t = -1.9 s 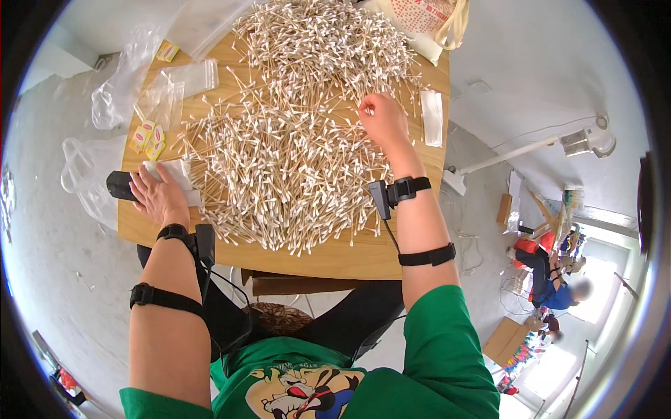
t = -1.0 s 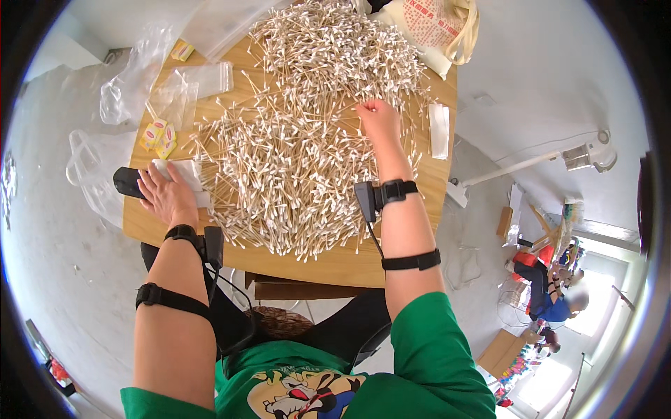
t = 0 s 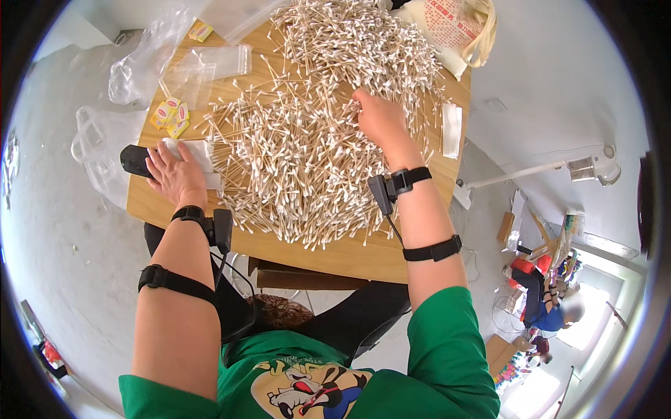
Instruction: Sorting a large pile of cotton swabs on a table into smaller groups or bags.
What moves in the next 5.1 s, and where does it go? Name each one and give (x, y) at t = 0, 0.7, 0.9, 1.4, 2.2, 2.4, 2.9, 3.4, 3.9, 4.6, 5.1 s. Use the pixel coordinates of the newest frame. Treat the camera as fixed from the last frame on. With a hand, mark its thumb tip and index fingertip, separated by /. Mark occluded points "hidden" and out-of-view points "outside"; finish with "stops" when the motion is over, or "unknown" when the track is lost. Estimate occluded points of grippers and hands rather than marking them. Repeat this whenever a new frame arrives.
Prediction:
wooden cotton swab: hidden hidden hidden hidden hidden hidden hidden (288, 78) (270, 101) (335, 136) hidden
right hand: (367, 110)/(358, 98) (344, 129)/(338, 121) (317, 80)/(313, 76) (354, 100)/(354, 110) (297, 267)/(297, 251) (278, 284)/(271, 275) (285, 86)/(287, 85) (296, 75)/(293, 72) (274, 102)/(277, 99) (352, 113)/(349, 113) (264, 106)/(269, 106)

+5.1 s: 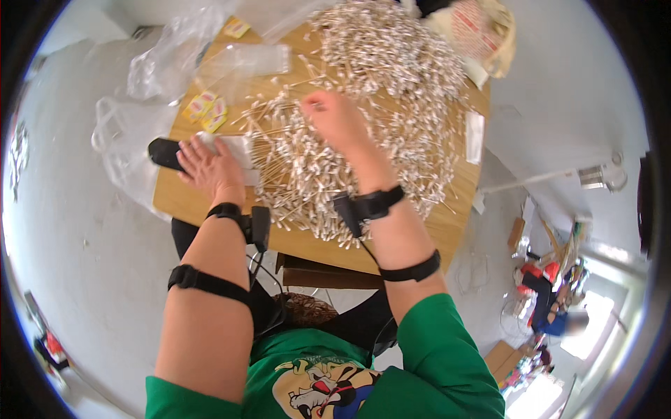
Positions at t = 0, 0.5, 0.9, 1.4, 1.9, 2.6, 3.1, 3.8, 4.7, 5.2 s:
wooden cotton swab: hidden hidden (402, 126) (404, 123) (435, 171) hidden hidden hidden hidden hidden
right hand: (310, 105)/(313, 106) (389, 157)/(388, 151) (407, 131)/(406, 126) (402, 127)/(402, 126) (453, 150)/(449, 150) (399, 100)/(401, 103) (443, 155)/(441, 155) (317, 256)/(316, 250) (437, 168)/(434, 165) (438, 148)/(440, 149)

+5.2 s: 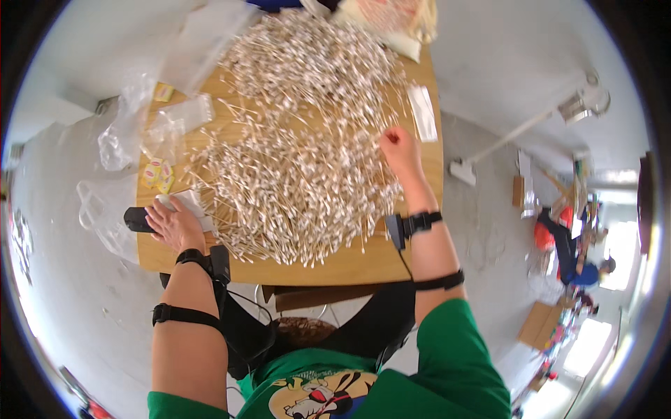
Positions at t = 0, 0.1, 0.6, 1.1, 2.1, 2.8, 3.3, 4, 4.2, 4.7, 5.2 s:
wooden cotton swab: hidden hidden hidden hidden hidden (289, 125) (322, 161) hidden hidden hidden hidden
wooden cotton swab: hidden hidden hidden hidden hidden hidden hidden hidden hidden (252, 107) (273, 105)
right hand: (383, 139)/(386, 139) (386, 136)/(389, 136) (310, 289)/(297, 287) (315, 276)/(306, 265) (239, 82)/(243, 75) (296, 126)/(298, 123) (321, 158)/(324, 155) (332, 130)/(330, 127) (245, 104)/(250, 102) (257, 109)/(263, 111) (261, 87)/(257, 88)

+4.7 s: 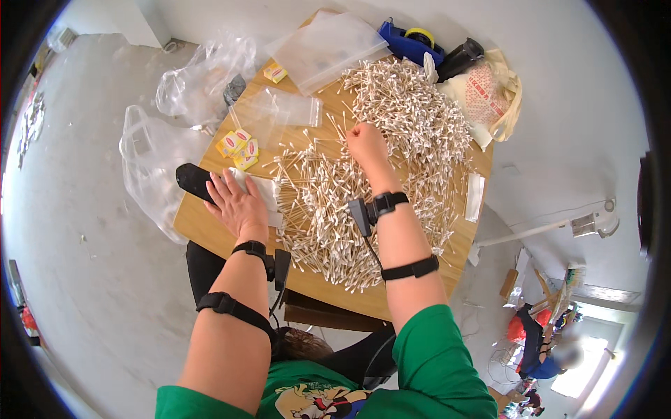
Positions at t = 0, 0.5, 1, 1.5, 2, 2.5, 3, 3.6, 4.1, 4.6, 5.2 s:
wooden cotton swab: (347, 131) (376, 142) hidden hidden hidden hidden hidden hidden hidden hidden hidden
handful of cotton swabs: hidden hidden hidden hidden hidden (445, 176) (439, 161) (378, 194) hidden hidden hidden
right hand: (352, 136)/(355, 139) (373, 122)/(369, 121) (349, 117)/(349, 125) (312, 314)/(314, 311) (303, 316)/(300, 309) (427, 176)/(455, 173) (433, 163)/(444, 162) (379, 213)/(386, 201) (418, 224)/(424, 217) (384, 236)/(386, 231) (384, 231)/(387, 228)

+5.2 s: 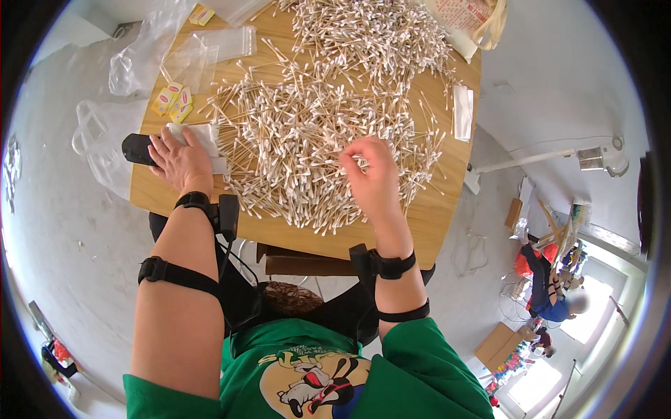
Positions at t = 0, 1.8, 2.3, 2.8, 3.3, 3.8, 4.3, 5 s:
small bunch of cotton swabs: hidden (408, 86) (408, 80) (435, 109) hidden hidden hidden hidden
right hand: (347, 157)/(349, 153) (403, 85)/(402, 83) (399, 84)/(401, 84) (439, 105)/(436, 105) (305, 264)/(299, 270) (295, 265)/(295, 250) (399, 107)/(402, 95) (385, 106)/(389, 105)

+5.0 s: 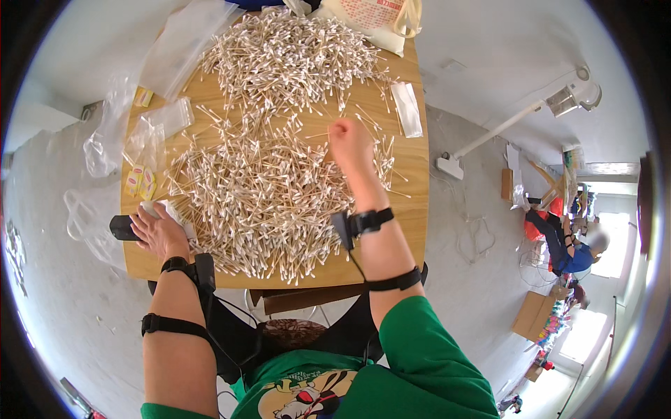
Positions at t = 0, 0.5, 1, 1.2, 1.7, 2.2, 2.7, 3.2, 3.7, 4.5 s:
small bunch of cotton swabs: (329, 131) (356, 117) (357, 103) (350, 101) (366, 119) hidden hidden hidden hidden hidden
right hand: (329, 131)/(335, 128) (359, 121)/(360, 122) (361, 102)/(360, 102) (354, 101)/(357, 102) (369, 113)/(366, 114) (342, 100)/(349, 99) (342, 111)/(352, 111) (358, 111)/(358, 112) (347, 108)/(349, 106) (343, 94)/(348, 95)

